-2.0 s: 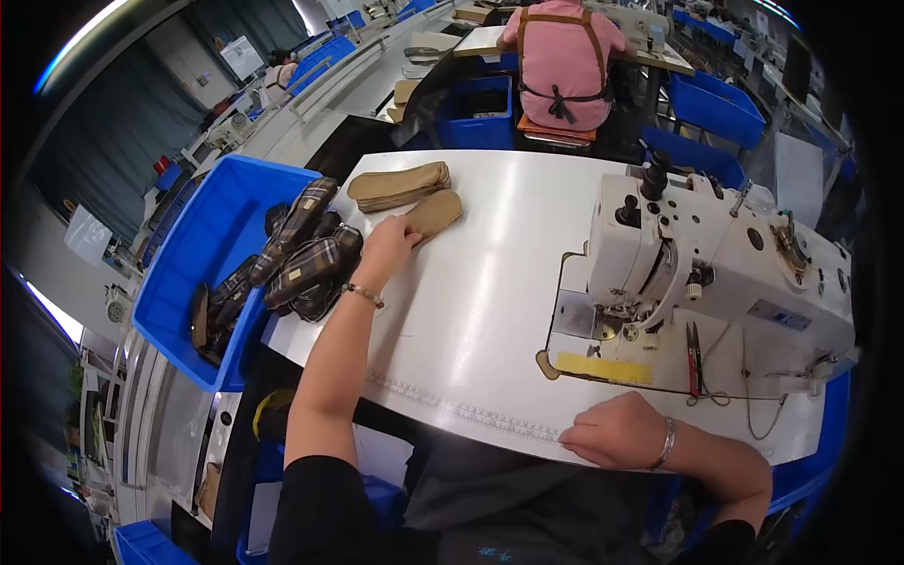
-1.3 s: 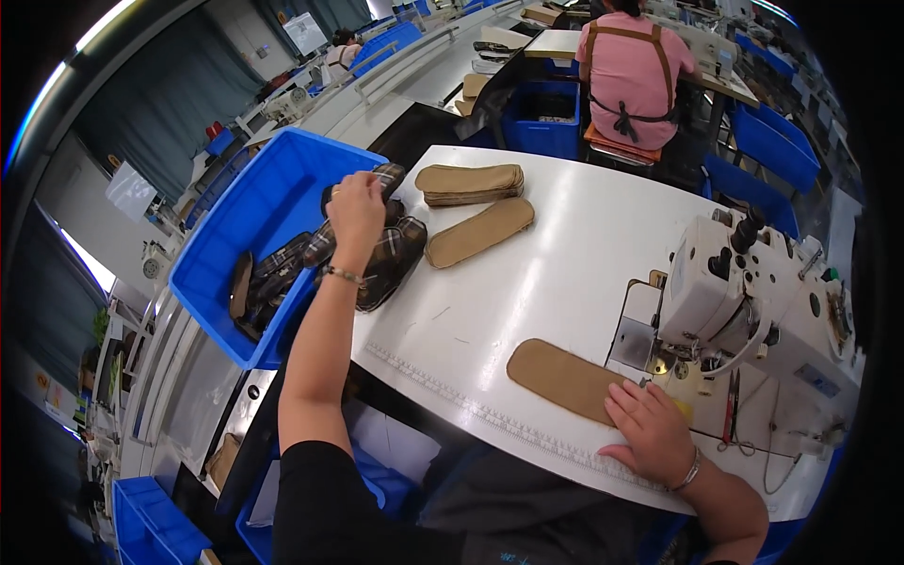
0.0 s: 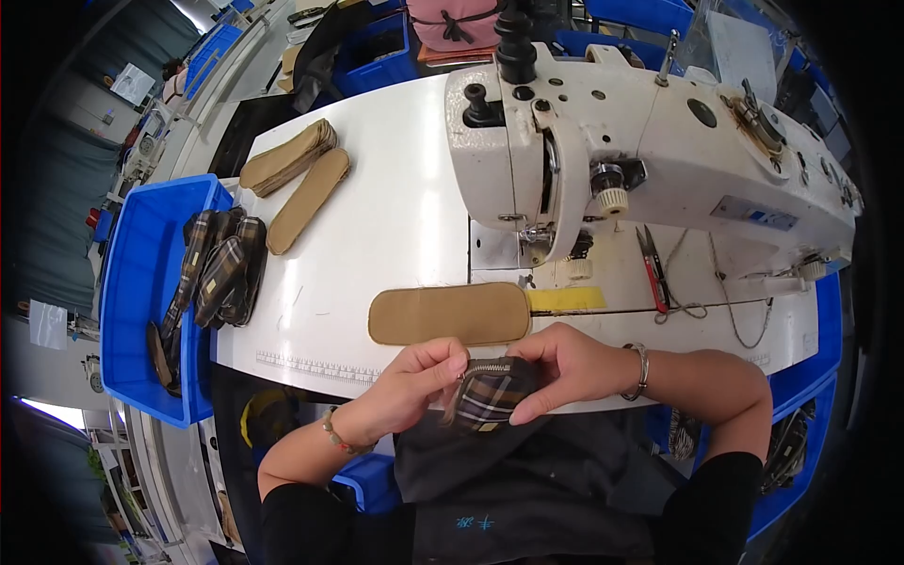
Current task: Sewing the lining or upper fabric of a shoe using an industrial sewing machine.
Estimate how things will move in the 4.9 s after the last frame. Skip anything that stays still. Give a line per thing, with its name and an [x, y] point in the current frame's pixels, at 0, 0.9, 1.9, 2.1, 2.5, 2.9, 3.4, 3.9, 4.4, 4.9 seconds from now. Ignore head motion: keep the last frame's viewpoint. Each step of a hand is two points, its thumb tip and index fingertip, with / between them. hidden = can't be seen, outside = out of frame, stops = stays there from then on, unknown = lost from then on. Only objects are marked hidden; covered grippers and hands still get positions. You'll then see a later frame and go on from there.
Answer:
tan oval fabric panel: [449, 314] [449, 314] [449, 314] [484, 290] [466, 292] [446, 294] [443, 297] hidden hidden hidden
dark plaid fabric upper: [487, 391] [482, 398] [448, 411] [449, 363] [442, 316] [433, 305] stops
left hand: [456, 356]/[460, 379] [498, 400]/[501, 386] [451, 385]/[455, 381] [483, 305]/[479, 306] [493, 285]/[489, 285] [495, 278]/[496, 267] [503, 274]/[500, 268] [494, 282]/[494, 272] [491, 281]/[492, 272] [495, 281]/[487, 266]
right hand: [513, 416]/[496, 394] [505, 376]/[512, 393] [502, 411]/[514, 409] [507, 360]/[508, 325] [504, 368]/[506, 328] [524, 366]/[514, 344] [527, 325]/[519, 309] [523, 342]/[520, 322] stops

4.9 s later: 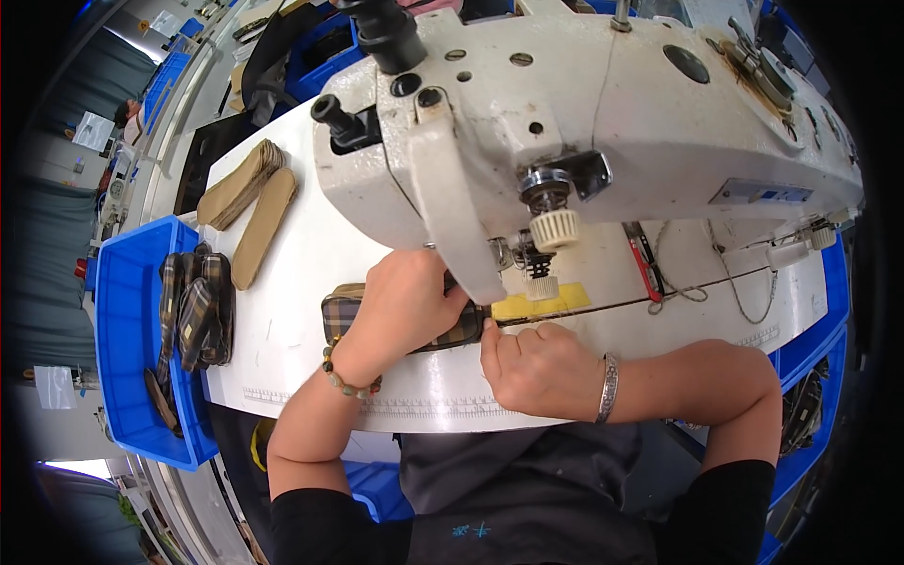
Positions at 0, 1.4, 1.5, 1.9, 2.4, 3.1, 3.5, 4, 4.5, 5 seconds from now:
dark plaid fabric upper: [404, 316] [406, 276] [401, 275] [397, 274] [400, 274] [401, 273] [398, 275] [397, 279] [404, 283] [408, 284]
left hand: [467, 287]/[456, 273] [429, 259]/[435, 229] [463, 283]/[465, 261] [458, 264]/[463, 248] [469, 262]/[466, 246] [467, 268]/[467, 249] [467, 266]/[470, 242] [451, 273]/[461, 257] [450, 275]/[439, 260] [457, 260]/[448, 228]
right hand: [507, 353]/[494, 328] [515, 298]/[522, 295] [512, 289]/[519, 284] [526, 284]/[532, 277] [495, 279]/[504, 279] [506, 281]/[501, 272] [518, 303]/[499, 276] [514, 311]/[520, 310] [511, 307]/[508, 291] [510, 296]/[495, 255]

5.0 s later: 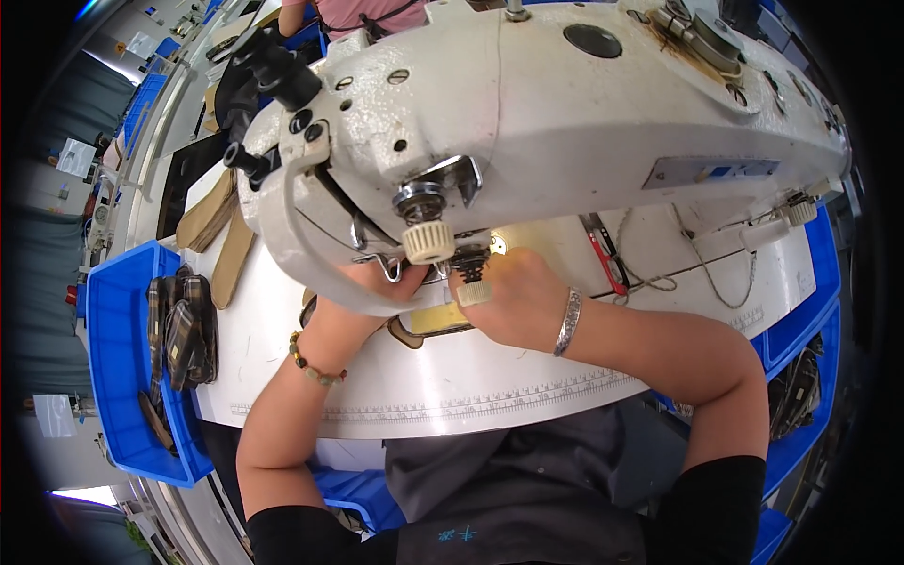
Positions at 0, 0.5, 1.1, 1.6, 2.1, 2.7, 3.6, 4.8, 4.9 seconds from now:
tan oval fabric panel: hidden hidden hidden [431, 347] [428, 361] [439, 357] [450, 350] [439, 305] [444, 302]
dark plaid fabric upper: [371, 294] [388, 337] [401, 341] [407, 350] [392, 351] [413, 347] [431, 349] [423, 309] [427, 309]
left hand: [418, 267]/[407, 236] [410, 272]/[401, 244] [411, 272]/[403, 245] [414, 263]/[413, 245] [409, 256]/[407, 245] [412, 271]/[400, 251] [428, 327]/[441, 292] [409, 365]/[436, 314] [413, 367]/[436, 315]
right hand: [474, 298]/[456, 259] [467, 296]/[467, 283] [461, 298]/[477, 299] [461, 326]/[458, 318] [458, 332]/[466, 328] [460, 331]/[472, 330] [472, 368]/[470, 341] [460, 389]/[455, 355] [461, 400]/[459, 370]

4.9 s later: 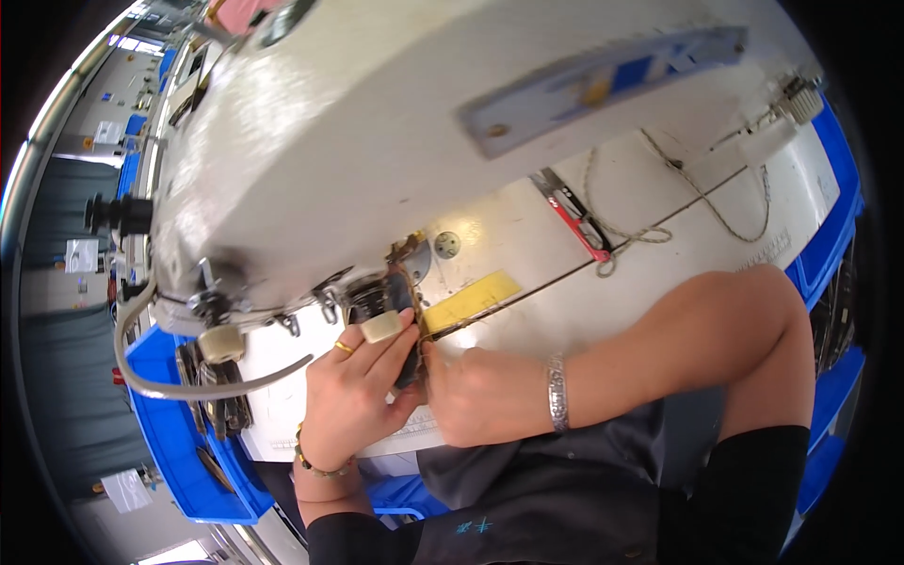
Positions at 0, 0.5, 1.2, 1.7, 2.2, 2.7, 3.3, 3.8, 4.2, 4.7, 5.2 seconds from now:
tan oval fabric panel: [420, 311] hidden hidden hidden [418, 341] [413, 347] [421, 349] hidden hidden hidden hidden
dark plaid fabric upper: [404, 322] [384, 317] [402, 308] [401, 298] [400, 317] [394, 321] [406, 326] [404, 297] [405, 294] [405, 290] [400, 296]
left hand: [405, 381]/[410, 329] [418, 370]/[420, 327] [411, 324]/[405, 295] [370, 334]/[383, 305] [387, 330]/[386, 315] [377, 340]/[382, 312] [407, 353]/[414, 330] [395, 318]/[406, 285] [391, 310]/[389, 282] [386, 302]/[380, 286] [397, 318]/[391, 292]
right hand: [461, 405]/[452, 375] [474, 403]/[472, 382] [459, 345]/[449, 329] [442, 324]/[454, 318] [449, 310]/[448, 307] [447, 324]/[450, 320] [469, 354]/[456, 335] [454, 313]/[440, 296] [427, 294]/[439, 288] [430, 282]/[430, 279] [443, 293]/[436, 290]

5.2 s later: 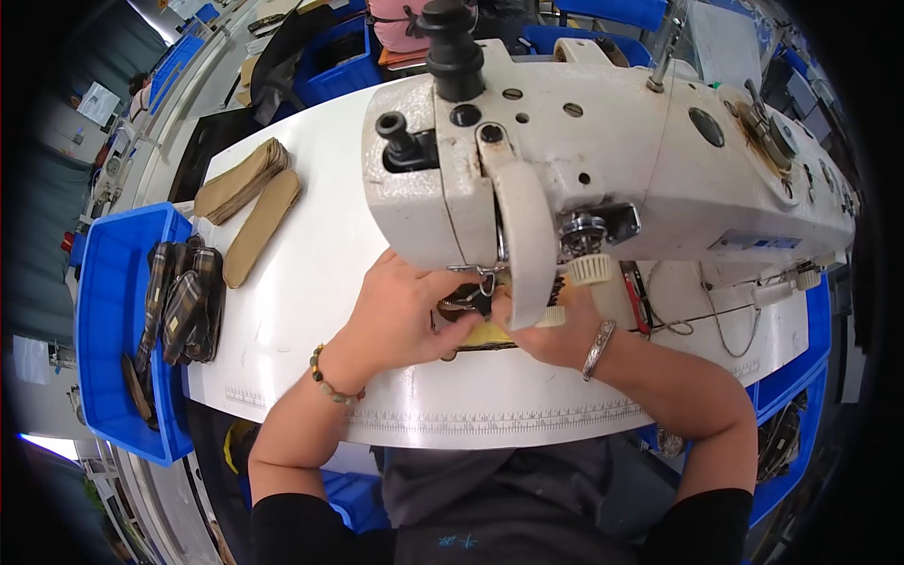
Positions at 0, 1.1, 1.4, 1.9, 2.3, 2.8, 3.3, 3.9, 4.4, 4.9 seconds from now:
dark plaid fabric upper: [463, 298] [460, 306] [456, 290] [459, 290] [456, 292] [462, 290] [462, 291] hidden hidden [391, 280]
left hand: [453, 317]/[463, 290] [472, 301]/[475, 288] [464, 288]/[466, 262] [476, 287]/[469, 232] [479, 294]/[469, 234] [470, 296]/[470, 248] [461, 290]/[463, 251] [458, 271]/[452, 244] [442, 276]/[441, 229] [461, 280]/[449, 242]
right hand: [500, 311]/[496, 306] [503, 347]/[504, 341] [501, 323]/[481, 289] [506, 326]/[486, 294] [497, 309]/[514, 308] [508, 316]/[494, 293] [506, 325]/[489, 300] [503, 335]/[516, 333] [496, 321]/[505, 320] [502, 329]/[513, 329]

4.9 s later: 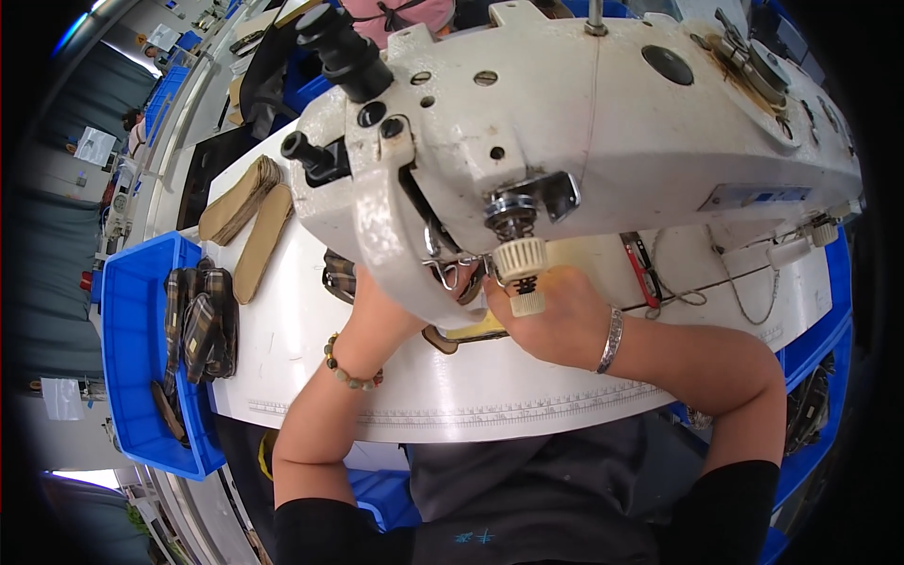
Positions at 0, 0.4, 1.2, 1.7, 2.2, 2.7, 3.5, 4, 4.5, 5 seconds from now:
tan oval fabric panel: hidden hidden hidden hidden [437, 335] [454, 324] hidden hidden hidden hidden
dark plaid fabric upper: [388, 280] [392, 285] [399, 305] [396, 295] [406, 347] [439, 333] [439, 308] [422, 320] [437, 320] [439, 318]
left hand: [458, 270]/[442, 234] [464, 277]/[454, 235] [450, 284]/[434, 255] [433, 277]/[425, 254] [420, 289]/[433, 276] [444, 305]/[457, 283] [438, 300]/[459, 278] [438, 302]/[463, 284] [451, 305]/[461, 288] [435, 310]/[446, 293]
right hand: [505, 316]/[517, 315] [505, 317]/[506, 309] [499, 339]/[507, 335] [488, 322]/[479, 314] [496, 339]/[484, 327] [493, 348]/[478, 337] [494, 326]/[494, 318] [495, 337]/[477, 319] [489, 343]/[496, 339] [494, 333]/[494, 327]

